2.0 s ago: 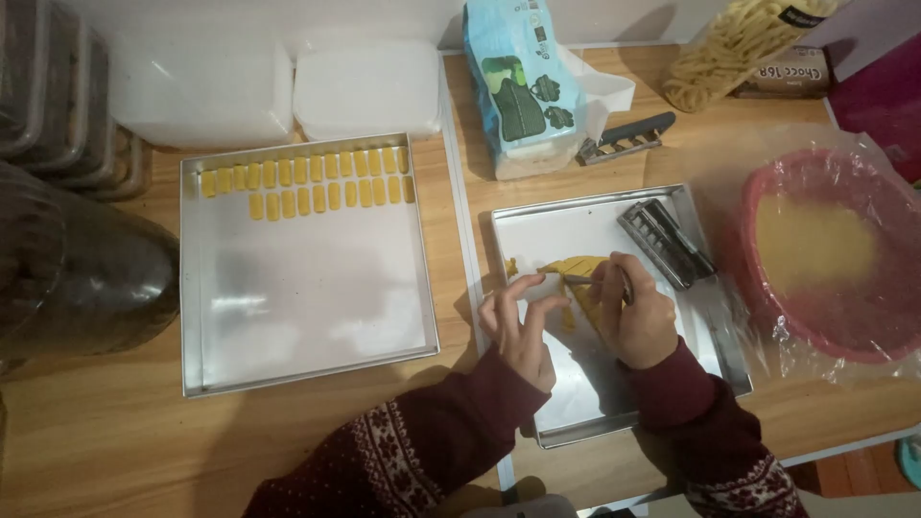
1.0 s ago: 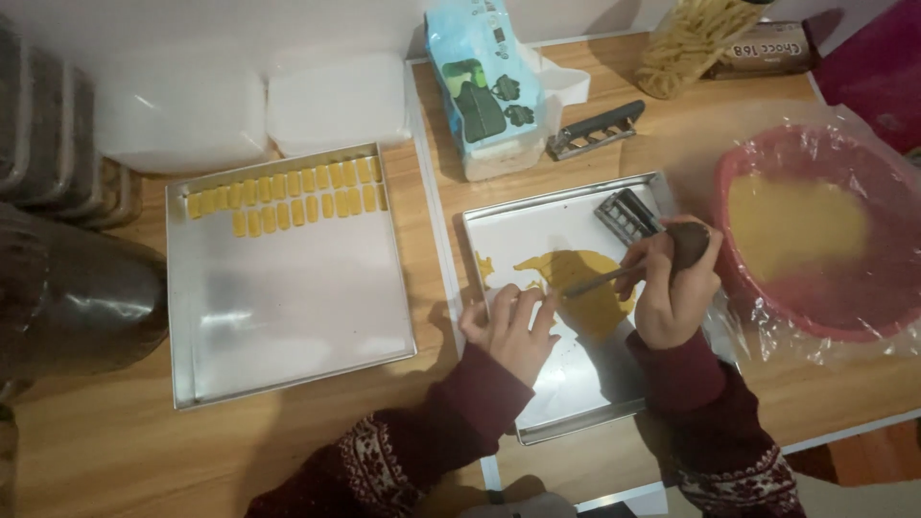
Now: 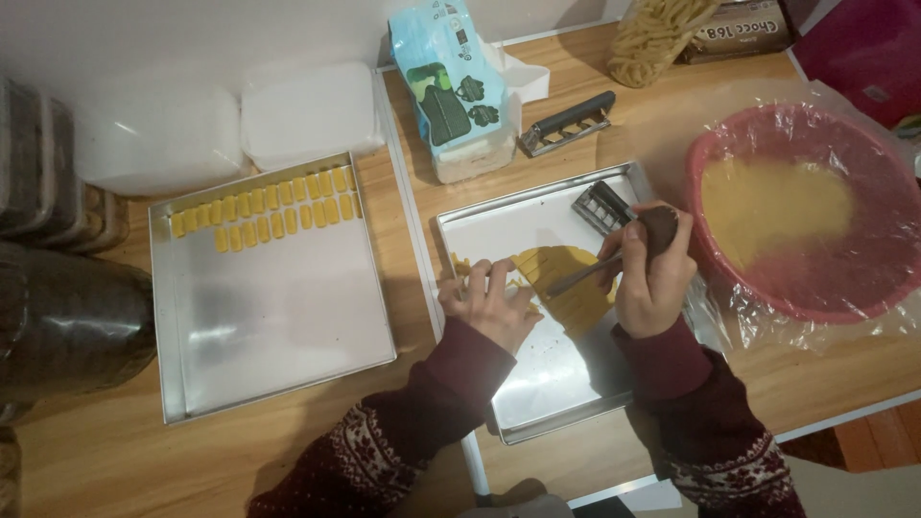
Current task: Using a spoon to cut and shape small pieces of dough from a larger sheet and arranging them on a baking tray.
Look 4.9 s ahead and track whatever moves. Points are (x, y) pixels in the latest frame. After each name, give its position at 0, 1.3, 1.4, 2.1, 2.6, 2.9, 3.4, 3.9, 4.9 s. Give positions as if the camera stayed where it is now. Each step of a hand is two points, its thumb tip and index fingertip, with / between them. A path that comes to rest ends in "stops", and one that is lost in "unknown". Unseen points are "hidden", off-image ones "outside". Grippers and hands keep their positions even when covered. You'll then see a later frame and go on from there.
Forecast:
metal spoon: (616, 259) (607, 259) (607, 259) (606, 260) (585, 251) (584, 248) (602, 243) (618, 241) (626, 245)
left hand: (536, 314)/(523, 296) (511, 275)/(495, 226) (522, 280)/(503, 226) (506, 274)/(498, 226) (471, 274)/(469, 222) (475, 272)/(474, 237) (476, 264)/(468, 256) (460, 267)/(465, 268) (482, 264)/(477, 270)
right hand: (639, 229)/(635, 213) (627, 231)/(626, 209) (627, 230)/(627, 208) (627, 232)/(626, 209) (601, 230)/(604, 209) (598, 225)/(602, 207) (625, 217)/(632, 202) (643, 218)/(647, 198) (655, 230)/(662, 206)

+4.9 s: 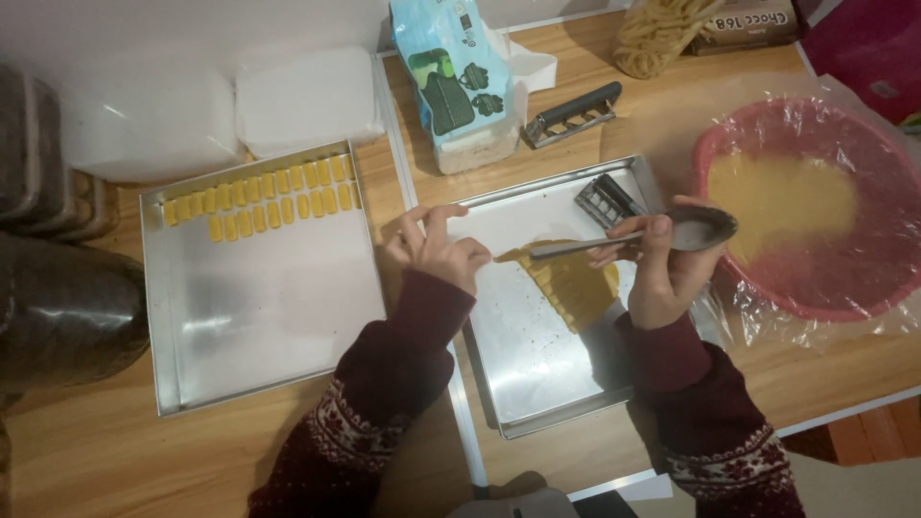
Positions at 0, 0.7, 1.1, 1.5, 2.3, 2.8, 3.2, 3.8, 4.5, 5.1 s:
metal spoon: (635, 239) (638, 246) (642, 246) (640, 247) (638, 244) (639, 245) (638, 246) (640, 246) (640, 246) (596, 254)
left hand: (484, 255)/(480, 262) (541, 315)/(523, 257) (548, 299)/(534, 223) (530, 294)/(520, 216) (526, 302)/(531, 254) (536, 303)/(529, 253) (531, 301)/(529, 250) (455, 271)/(463, 219) (519, 275)/(519, 227) (498, 266)/(497, 223)
right hand: (664, 223)/(672, 198) (673, 219)/(678, 195) (678, 216)/(689, 195) (678, 221)/(686, 195) (673, 219)/(679, 194) (675, 224)/(675, 198) (676, 221)/(678, 196) (678, 222)/(680, 197) (678, 220)/(679, 195) (617, 232)/(622, 209)

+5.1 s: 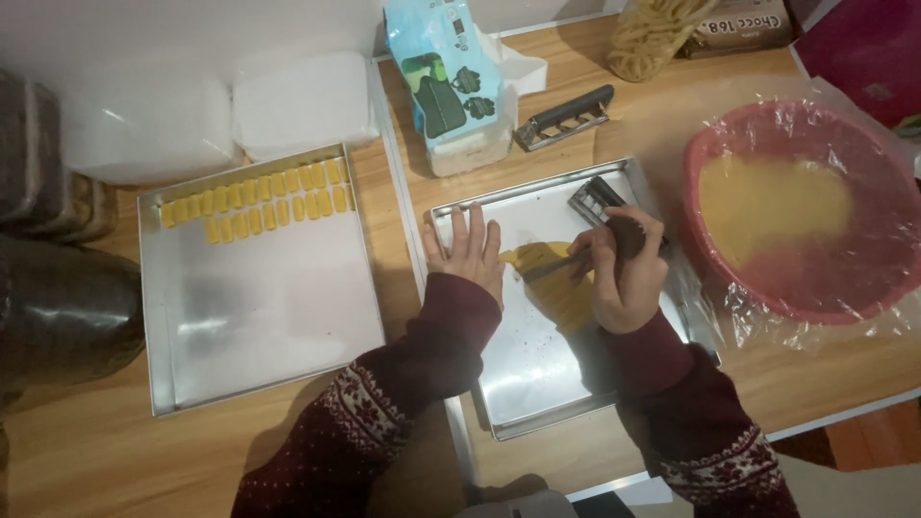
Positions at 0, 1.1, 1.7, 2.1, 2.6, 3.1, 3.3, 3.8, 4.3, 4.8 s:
metal spoon: (587, 256) (542, 254) (529, 246) (533, 243) (541, 235) (550, 243) (553, 240) (543, 243) (533, 248) (541, 235)
left hand: (492, 268)/(491, 226) (462, 282)/(487, 240) (478, 274)/(500, 249) (489, 278)/(507, 253) (483, 275)/(499, 246) (479, 261)/(482, 260) (484, 263)/(490, 258) (502, 268)/(508, 250) (482, 268)/(495, 248) (456, 279)/(465, 232)
right hand: (608, 234)/(613, 211) (545, 250)/(539, 227) (544, 232)/(544, 208) (546, 226)/(551, 202) (555, 212)/(578, 181) (568, 214)/(585, 186) (570, 216)/(587, 190) (556, 224)/(566, 197) (546, 231)/(552, 204) (558, 219)/(568, 195)

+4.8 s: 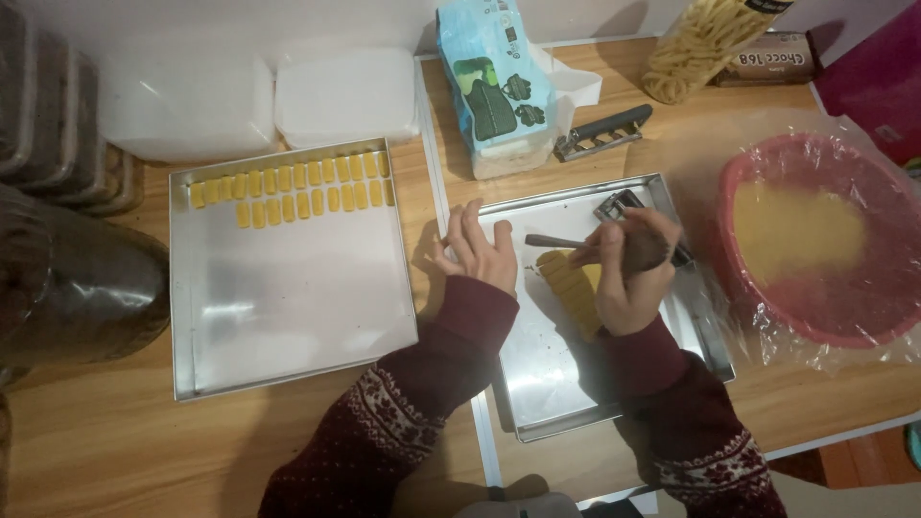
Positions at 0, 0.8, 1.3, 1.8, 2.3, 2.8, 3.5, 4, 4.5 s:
metal spoon: (593, 246) (693, 244) (681, 246) (611, 238) (630, 231) (620, 234) (585, 236) stops
left hand: (486, 282)/(502, 237) (541, 283)/(548, 230) (524, 275)/(534, 221) (487, 285)/(502, 214) (498, 262)/(498, 270) (503, 257)/(509, 239) (498, 251)/(506, 258) (498, 251)/(501, 251) (498, 257)/(507, 261)
right hand: (612, 231)/(624, 209) (719, 220)/(744, 210) (717, 220)/(735, 193) (612, 232)/(654, 209) (639, 216)/(670, 202) (615, 224)/(647, 208) (572, 238)/(597, 214) stops

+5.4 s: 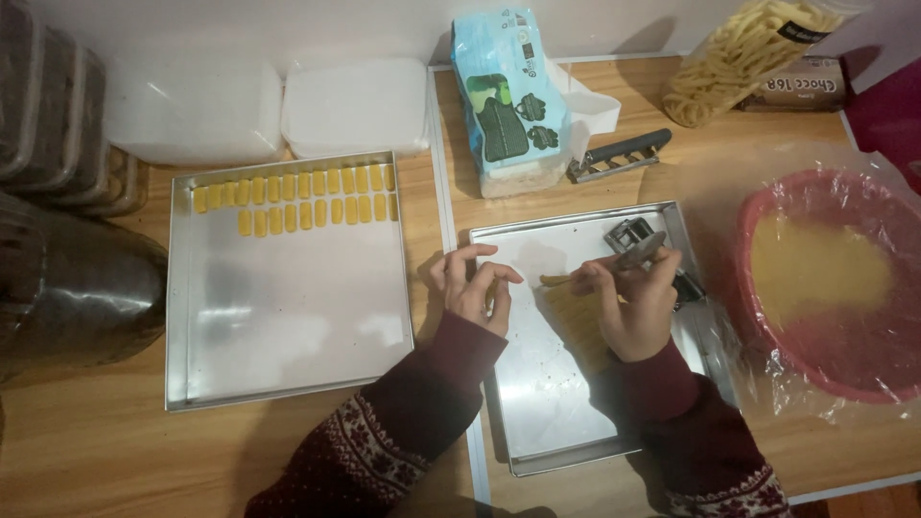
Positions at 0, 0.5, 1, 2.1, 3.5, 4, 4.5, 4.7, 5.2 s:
metal spoon: (604, 266) (604, 266) (605, 265) (607, 267) (589, 275) (586, 283) (596, 284) (621, 275) (626, 274)
small yellow dough strip: (554, 279) (554, 278) (552, 277) (549, 274) (541, 276) (516, 297) (516, 297) (516, 297) hidden
left hand: (503, 284)/(512, 292) (502, 286)/(511, 294) (502, 285)/(510, 295) (503, 286)/(512, 293) (502, 277)/(505, 284) (499, 278)/(504, 285) (520, 280)/(516, 285) (525, 286)/(513, 288) (522, 290)/(509, 298)
right hand: (590, 265)/(625, 254) (590, 266)/(620, 249) (596, 262)/(627, 248) (607, 262)/(629, 248) (599, 271)/(598, 254) (594, 276)/(597, 261) (609, 280)/(606, 260) (639, 263)/(635, 241) (646, 265)/(640, 243)

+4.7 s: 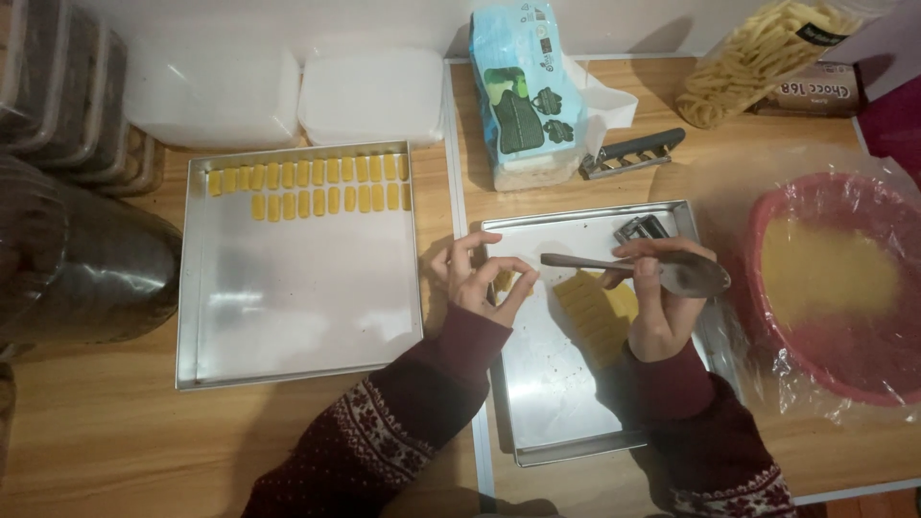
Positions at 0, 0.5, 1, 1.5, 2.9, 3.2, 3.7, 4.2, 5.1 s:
metal spoon: (633, 268) (638, 267) (633, 266) (609, 270) (643, 261) (639, 259) (590, 296) (702, 284) (653, 299)
left hand: (536, 278)/(524, 279) (533, 281)/(520, 289) (531, 288)/(519, 290) (525, 280)/(518, 282) (509, 283)/(492, 238) (538, 277)/(526, 256) (517, 268)/(516, 290) (520, 269)/(509, 278) (576, 328)/(576, 313)
right hand: (652, 256)/(649, 234) (658, 259)/(653, 237) (651, 255)/(645, 233) (623, 258)/(618, 241) (659, 248)/(672, 233) (651, 242)/(667, 219) (606, 264)/(601, 255) (741, 265)/(749, 254) (681, 280)/(672, 253)

